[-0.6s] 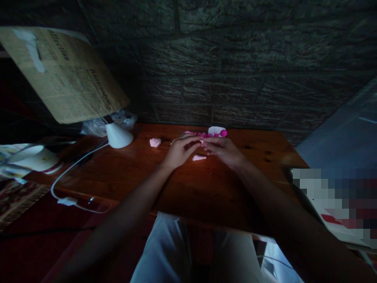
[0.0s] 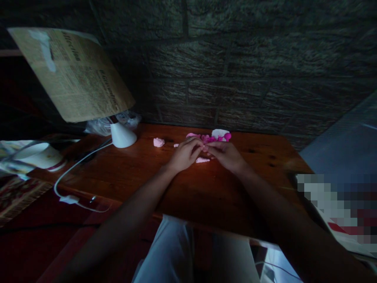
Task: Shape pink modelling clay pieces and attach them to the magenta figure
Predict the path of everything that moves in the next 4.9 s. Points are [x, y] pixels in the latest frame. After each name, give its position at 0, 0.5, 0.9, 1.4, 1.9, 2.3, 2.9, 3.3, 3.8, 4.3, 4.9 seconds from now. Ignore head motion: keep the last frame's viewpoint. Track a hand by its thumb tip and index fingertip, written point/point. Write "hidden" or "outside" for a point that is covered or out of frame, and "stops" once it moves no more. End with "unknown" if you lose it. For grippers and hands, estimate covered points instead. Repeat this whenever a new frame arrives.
left hand: [202, 147]/[204, 149] [175, 136]/[177, 138] [176, 144]/[179, 147] [180, 144]/[183, 143] [199, 143]/[200, 142] [195, 140]/[196, 139] [207, 148]/[208, 143] [208, 151]/[208, 146] [204, 144]/[203, 142] [203, 145]/[202, 142] [206, 151]/[205, 139]
right hand: [203, 147]/[202, 151] [211, 142]/[206, 141] [206, 146]/[203, 147] [202, 146]/[205, 151] [205, 140]/[202, 141] [205, 145]/[203, 143] [203, 145]/[211, 144] [204, 145]/[204, 143] [205, 143]/[205, 144] [203, 143]/[203, 146] [200, 148]/[200, 149]

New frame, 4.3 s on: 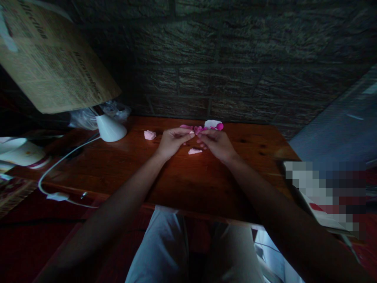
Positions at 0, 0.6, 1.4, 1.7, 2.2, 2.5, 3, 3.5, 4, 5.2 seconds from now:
left hand: [195, 136]/[194, 133] [198, 142]/[197, 130] [198, 137]/[198, 139] [198, 137]/[198, 140] [198, 136]/[197, 140] [197, 135]/[196, 140] [198, 134]/[195, 142] [199, 135]/[196, 142] [198, 135]/[195, 140] [198, 135]/[197, 138]

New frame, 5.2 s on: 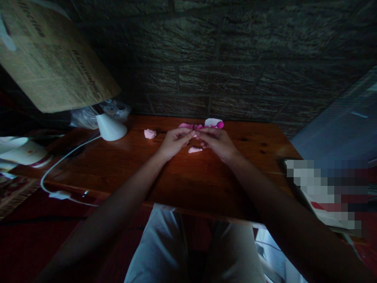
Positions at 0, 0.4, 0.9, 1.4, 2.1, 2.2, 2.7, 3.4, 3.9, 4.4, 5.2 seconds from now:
left hand: [198, 133]/[197, 136] [199, 135]/[197, 136] [198, 134]/[197, 136] [199, 136]/[197, 139] [197, 132]/[195, 135] [197, 132]/[195, 136] [196, 132]/[195, 137] [196, 131]/[193, 140] [197, 133]/[195, 139] [200, 137]/[197, 143] [198, 138]/[193, 145]

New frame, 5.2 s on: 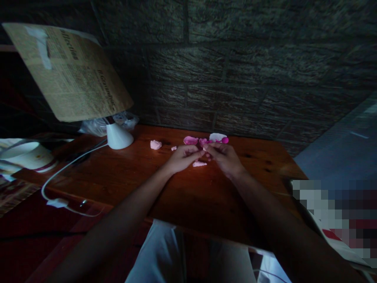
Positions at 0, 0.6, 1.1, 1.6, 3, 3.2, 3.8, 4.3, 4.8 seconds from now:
cone-shaped pink clay piece: [199, 164] [199, 161] [199, 161] [200, 159] [200, 152] [196, 148] stops
left hand: [204, 152]/[198, 159] [205, 164]/[204, 160] [200, 164]/[202, 161] [202, 163]/[204, 161] [201, 158]/[202, 150] [201, 156]/[201, 145] stops
right hand: [202, 145]/[201, 152] [204, 149]/[203, 144] [205, 150]/[206, 145] [204, 153]/[205, 149] [204, 151]/[206, 147] [205, 150]/[206, 145] [204, 149]/[206, 144] [203, 150]/[204, 143] [205, 146]/[204, 143]

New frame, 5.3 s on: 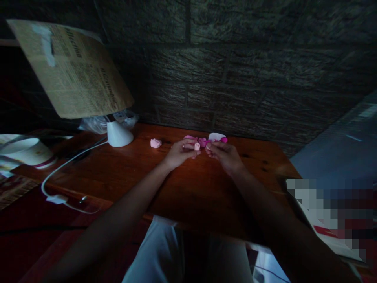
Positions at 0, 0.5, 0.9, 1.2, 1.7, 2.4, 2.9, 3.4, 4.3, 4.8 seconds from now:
small pink clay piece: [209, 145] [208, 144] [207, 145] [208, 143] [205, 144] [203, 144] [203, 145] [201, 144] stops

